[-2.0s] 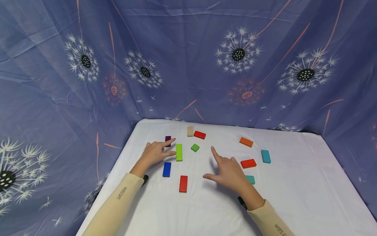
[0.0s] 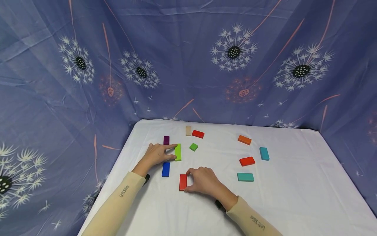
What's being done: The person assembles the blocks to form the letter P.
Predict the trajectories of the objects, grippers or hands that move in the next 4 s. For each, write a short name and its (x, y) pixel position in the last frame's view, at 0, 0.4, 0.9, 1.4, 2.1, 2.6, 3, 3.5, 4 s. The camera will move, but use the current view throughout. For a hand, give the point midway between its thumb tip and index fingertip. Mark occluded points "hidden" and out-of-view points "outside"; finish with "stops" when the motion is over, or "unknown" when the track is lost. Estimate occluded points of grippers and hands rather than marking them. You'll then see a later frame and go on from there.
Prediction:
red block: (183, 182) (182, 176) (182, 169) (183, 167) stops
right hand: (186, 185) (185, 178) (184, 171) (185, 170) (178, 174) (166, 175) (168, 172) (166, 177) (162, 180)

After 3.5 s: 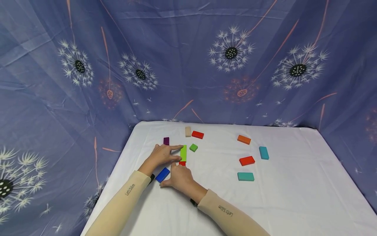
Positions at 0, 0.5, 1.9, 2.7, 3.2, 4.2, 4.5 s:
blue block: (163, 175) (160, 175) (176, 177) (182, 184) stops
right hand: (167, 178) (163, 181) (178, 180) (185, 187) (185, 185) (179, 173) (180, 175)

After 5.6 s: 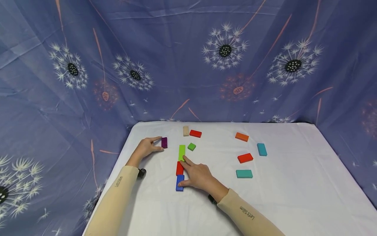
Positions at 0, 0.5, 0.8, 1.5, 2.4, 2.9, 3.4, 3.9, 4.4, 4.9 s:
purple block: (164, 142) (168, 141) (171, 139) (182, 139) stops
left hand: (162, 143) (165, 141) (169, 139) (180, 139) (184, 132) (186, 132) (182, 127) (179, 131) (182, 132) (183, 131)

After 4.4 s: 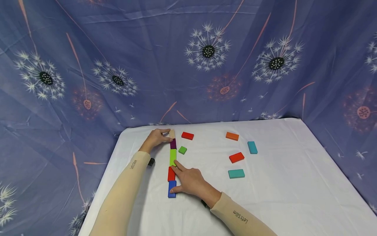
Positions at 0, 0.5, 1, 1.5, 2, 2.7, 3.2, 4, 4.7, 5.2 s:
left hand: (171, 135) (172, 134) (170, 144) (171, 157) stops
right hand: (170, 182) (170, 182) (170, 182) (169, 181) (169, 180) (190, 137) (191, 136) (189, 136) (185, 133) (184, 133)

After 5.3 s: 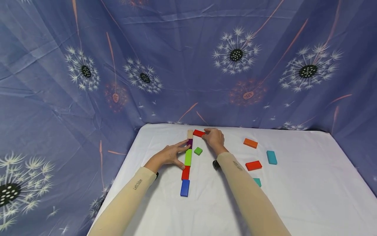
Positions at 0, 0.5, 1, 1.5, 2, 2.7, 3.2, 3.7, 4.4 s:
orange block: (250, 143) (250, 143) (250, 143) (249, 143) (250, 143) (239, 135) (221, 131) (212, 133) (210, 136)
right hand: (204, 134) (229, 128) (250, 135) (255, 142) (256, 145) (245, 136) (226, 132) (217, 134) (214, 136)

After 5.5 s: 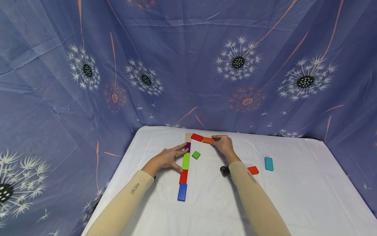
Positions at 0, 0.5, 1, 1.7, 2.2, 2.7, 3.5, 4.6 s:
right hand: (212, 141) (215, 137) (234, 130) (269, 140) (275, 153) (275, 164) (274, 167) (270, 166)

